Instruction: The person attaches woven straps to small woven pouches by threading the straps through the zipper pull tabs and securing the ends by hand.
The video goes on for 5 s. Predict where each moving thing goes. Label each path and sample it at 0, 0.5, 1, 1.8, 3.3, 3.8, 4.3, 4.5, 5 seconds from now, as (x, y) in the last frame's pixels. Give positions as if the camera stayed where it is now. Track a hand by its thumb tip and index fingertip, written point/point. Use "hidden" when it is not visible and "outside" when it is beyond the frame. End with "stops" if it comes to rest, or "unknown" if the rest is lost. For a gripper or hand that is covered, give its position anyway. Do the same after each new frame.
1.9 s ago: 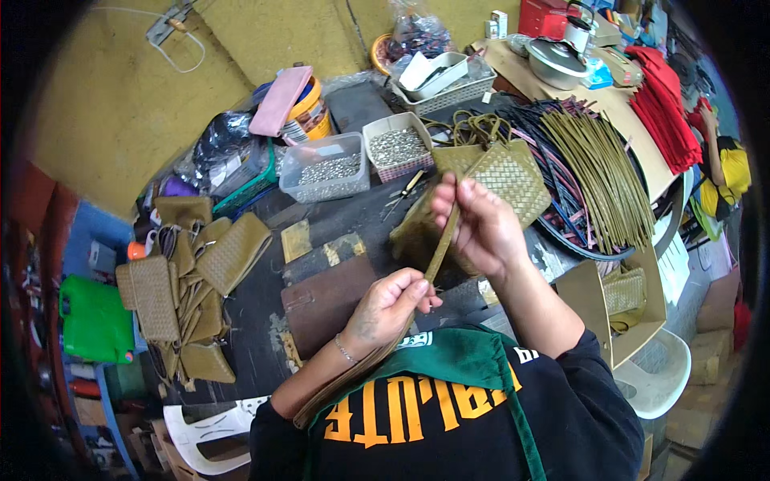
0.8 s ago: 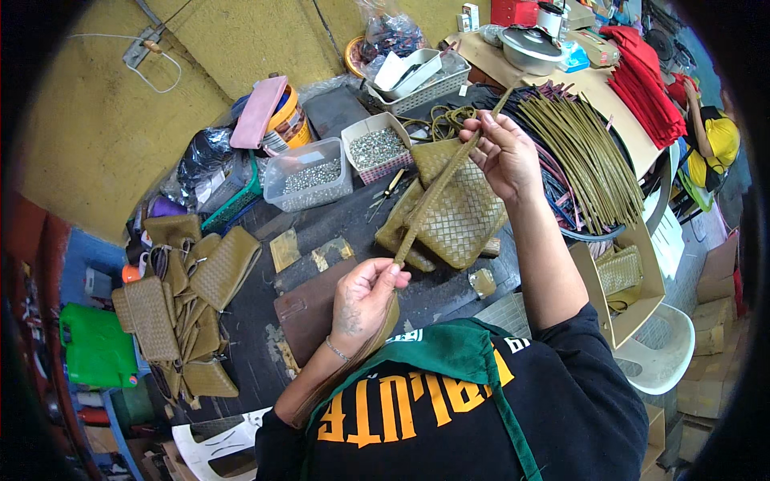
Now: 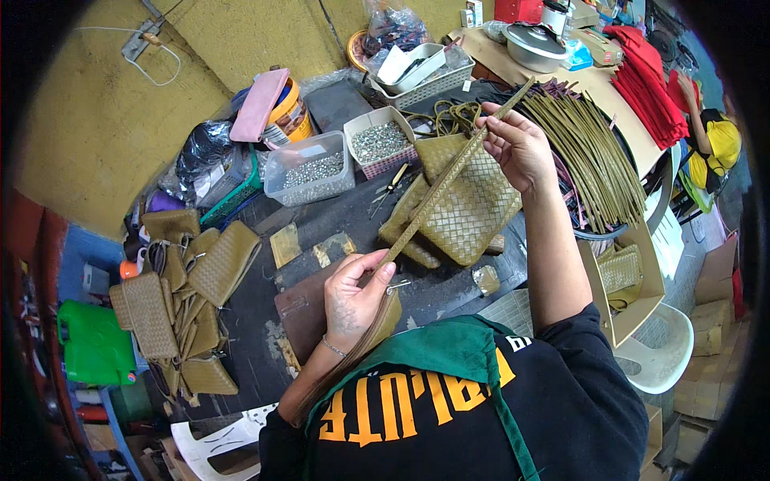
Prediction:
olive woven zipper pouch: (368, 339) (367, 325) (367, 321) (358, 347) (358, 365) (358, 368) (355, 366) stops
olive woven strap: (443, 186) (441, 183) (446, 178) (445, 89) (421, 213) (425, 210) (422, 209) (425, 205) (391, 227)
left hand: (391, 266)/(386, 252) (373, 263)/(371, 250) (373, 261)/(371, 250) (390, 283)/(401, 292) (388, 284)/(390, 276) (390, 285)/(391, 275) (386, 280)/(387, 273) (390, 281)/(390, 278) (367, 290)/(371, 292)
right hand: (492, 117)/(485, 105) (499, 117)/(496, 113) (507, 112)/(504, 110) (503, 108)/(493, 99) (409, 245)/(405, 223) (406, 254)/(406, 232) (402, 254)/(400, 233) (404, 253)/(403, 229) (391, 136)/(398, 130)

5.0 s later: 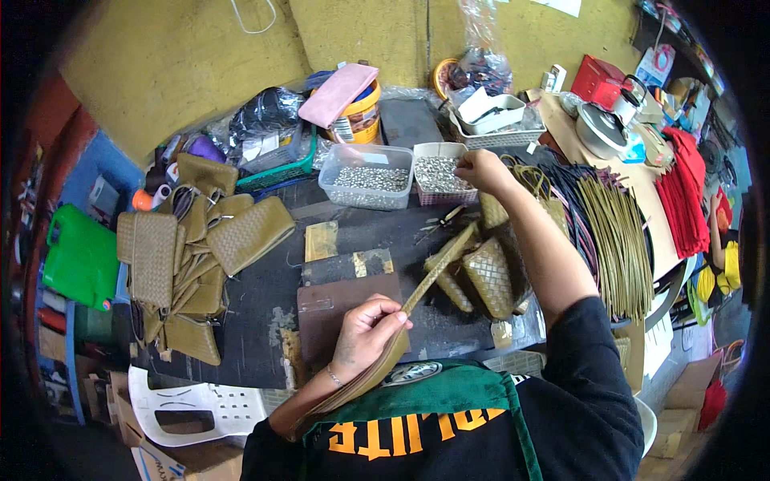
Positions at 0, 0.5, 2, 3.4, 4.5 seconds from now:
olive woven zipper pouch: (365, 379) (365, 378) (350, 417) (338, 438) (327, 439)
olive woven strap: (443, 262) (435, 264) (453, 278) (556, 285) (537, 370)
left hand: (402, 314)/(405, 316) (410, 306)/(414, 308) (416, 340)/(414, 329) (416, 370)/(413, 364) (401, 371)/(403, 356)
right hand: (455, 174)/(462, 170) (450, 190)/(455, 185) (426, 334)/(428, 328) (482, 247)/(484, 231) (434, 360)/(443, 350)

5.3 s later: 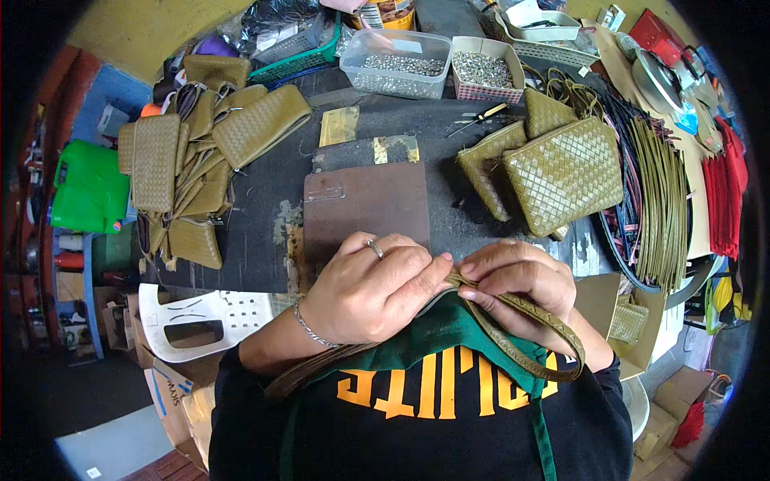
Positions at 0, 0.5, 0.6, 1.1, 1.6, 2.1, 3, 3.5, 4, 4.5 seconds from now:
olive woven zipper pouch: (315, 364) (328, 353) (332, 348) (327, 359) (308, 380) (308, 373) (291, 372) (294, 349) (288, 355) (308, 373)
olive woven strap: (575, 356) (573, 362) (502, 222) (589, 197) (604, 275) (565, 343) (515, 272) (478, 222) (504, 241) (534, 319)
small silver rivet cap: hidden hidden hidden hidden hidden hidden hidden hidden (394, 51) (467, 275)
left hand: (427, 283)/(444, 260) (441, 281)/(441, 263) (446, 266)/(441, 251) (440, 264)/(436, 250) (437, 282)/(442, 259) (434, 298)/(448, 283) (408, 280)/(409, 264) (397, 253)/(394, 234) (408, 254)/(410, 241) (442, 289)/(450, 280)
right hand: (465, 298)/(483, 285) (482, 292)/(481, 240) (470, 283)/(466, 233) (458, 257)/(455, 219) (451, 269)/(458, 252) (465, 301)/(468, 281) (437, 76)/(434, 63) (417, 80)/(417, 83) (395, 57)/(397, 58) (477, 277)/(466, 267)

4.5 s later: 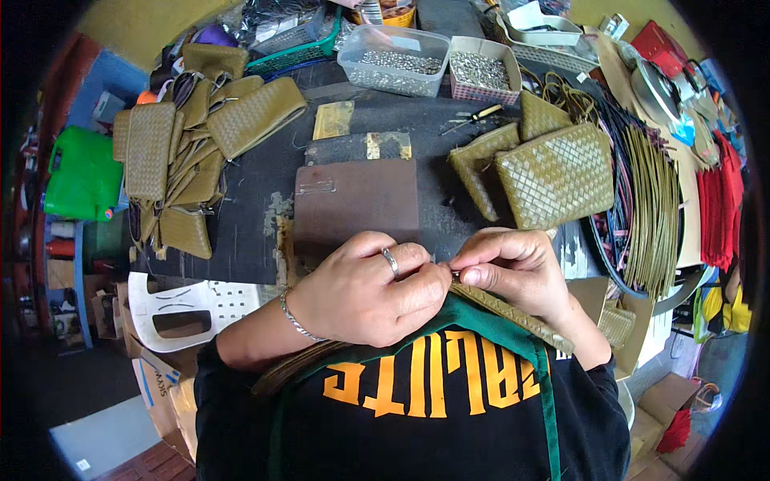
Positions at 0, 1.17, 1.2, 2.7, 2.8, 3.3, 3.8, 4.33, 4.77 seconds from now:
olive woven zipper pouch: (295, 364) (294, 365) (294, 365) (324, 335) (323, 334) (332, 331) (331, 328) (309, 351) (306, 353)
olive woven strap: (520, 319) (515, 317) (516, 317) (514, 193) (514, 188) (519, 199) (487, 171) (501, 187) (508, 243)
small silver rivet cap: (455, 273) hidden hidden (434, 244) (434, 244) (429, 242) (425, 239) (421, 236) hidden
left hand: (430, 286)/(438, 276) (426, 293)/(427, 279) (426, 293)/(427, 279) (429, 253)/(438, 261) (428, 250)/(438, 261) (422, 243)/(438, 255) (408, 233)/(426, 248) (419, 247)/(418, 238) (415, 248)/(414, 227)
right hand: (464, 275)/(454, 265) (457, 297)/(447, 280) (456, 298)/(446, 278) (454, 224)/(446, 197) (462, 214)/(451, 195) (455, 212)/(460, 190) (445, 210)/(451, 186) (448, 214)/(465, 189) (450, 234)/(476, 211)

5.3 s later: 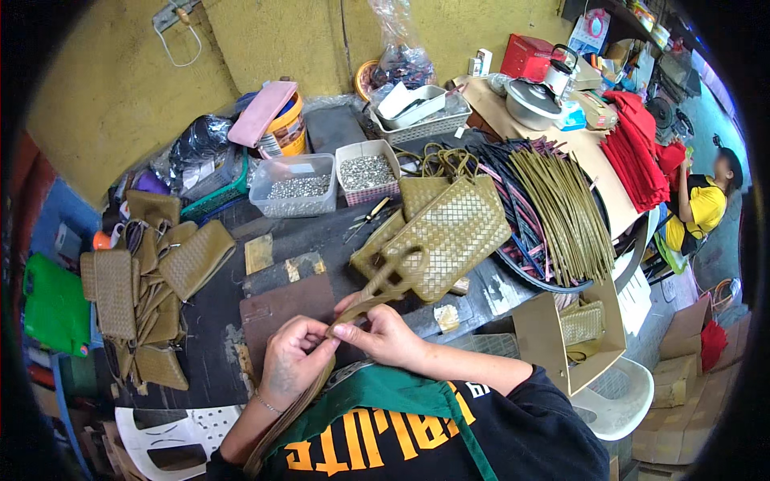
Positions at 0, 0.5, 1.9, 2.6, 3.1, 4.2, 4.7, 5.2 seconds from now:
olive woven zipper pouch: (289, 415) (433, 287) (425, 223) stops
olive woven strap: (383, 283) (548, 125) hidden hidden hidden hidden hidden hidden
olive woven zipper pouch: (195, 259) (195, 259) (300, 265) (288, 298) (313, 352) (319, 361) (329, 372) (307, 379)
olive woven strap: hidden hidden hidden hidden hidden hidden (454, 228) (431, 244)
left hand: (334, 339)/(327, 334) (310, 270)/(320, 259) (277, 291)/(295, 287) (281, 377)/(258, 359) (343, 309)/(343, 289) (336, 324)/(356, 321) (376, 316)/(384, 307) (336, 316)/(342, 327)
right hand: (339, 328)/(336, 321) (528, 159)/(506, 172) (317, 294)/(317, 286) (363, 218)/(368, 216) (339, 287)/(342, 273) (565, 250)/(571, 253) (401, 287)/(396, 276) (466, 203)/(456, 204)

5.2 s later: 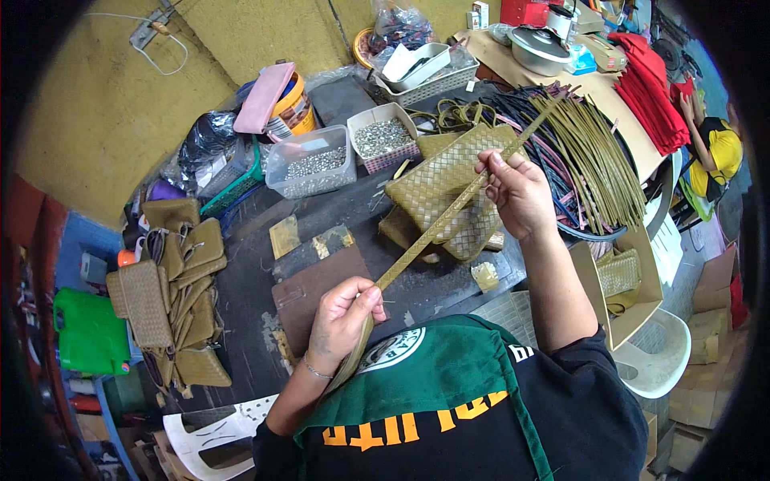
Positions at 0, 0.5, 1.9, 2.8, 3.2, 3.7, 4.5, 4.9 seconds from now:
olive woven zipper pouch: (351, 358) (348, 349) (335, 376) (361, 346) (354, 373) (374, 360) (360, 360) (384, 352)
olive woven strap: (463, 201) (457, 201) (424, 144) (348, 221) (413, 220) (468, 229) (540, 198) (446, 210)
left hand: (374, 290)/(381, 300) (354, 284)/(361, 290) (337, 307)/(338, 295) (371, 272)/(383, 252) (408, 290)/(423, 288) (433, 303)/(447, 296) (402, 281)/(395, 270) (427, 278)/(439, 285)
right hand: (493, 155)/(483, 157) (551, 127)/(536, 123) (483, 166)/(474, 148) (398, 306)/(384, 295) (417, 254)/(405, 236) (473, 191)/(461, 186) (517, 197)/(516, 166) (455, 223)/(448, 176)

